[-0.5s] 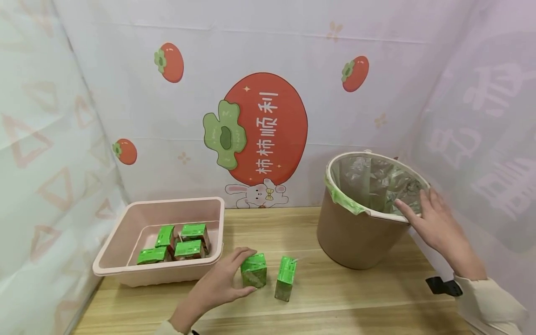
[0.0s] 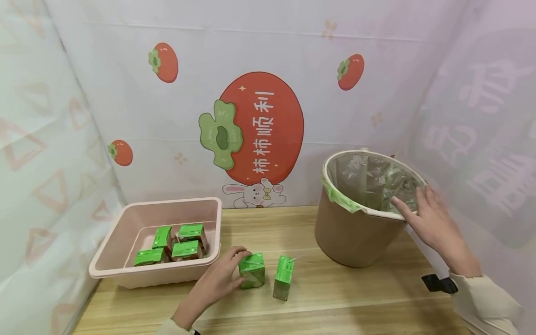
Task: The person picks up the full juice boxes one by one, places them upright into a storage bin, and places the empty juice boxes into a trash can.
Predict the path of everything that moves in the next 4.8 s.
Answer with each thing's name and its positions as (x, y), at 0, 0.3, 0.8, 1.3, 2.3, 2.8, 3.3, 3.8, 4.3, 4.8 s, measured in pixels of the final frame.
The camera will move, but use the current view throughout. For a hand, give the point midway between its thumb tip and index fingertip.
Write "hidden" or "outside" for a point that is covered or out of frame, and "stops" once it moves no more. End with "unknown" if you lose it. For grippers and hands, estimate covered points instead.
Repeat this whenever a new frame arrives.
green juice box: (252, 270) (251, 269) (266, 247) (300, 196) (361, 202) hidden hidden hidden hidden hidden
left hand: (248, 269) (248, 267) (261, 243) (296, 189) (372, 127) (335, 150) (309, 186) (297, 231) (285, 259) (284, 274)

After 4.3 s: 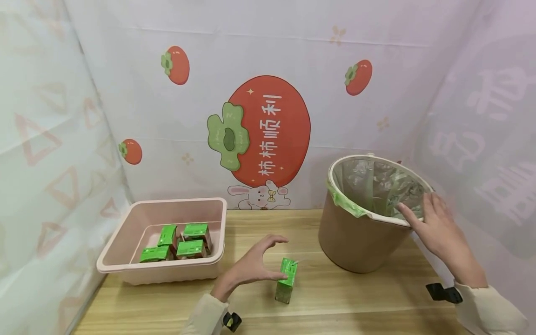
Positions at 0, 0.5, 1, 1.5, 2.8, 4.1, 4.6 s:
green juice box: (286, 280) (286, 280) (286, 279) (289, 272) (318, 205) (380, 162) hidden
left hand: (289, 260) (287, 276) (289, 279) (291, 269) (321, 198) (385, 135) (374, 137)

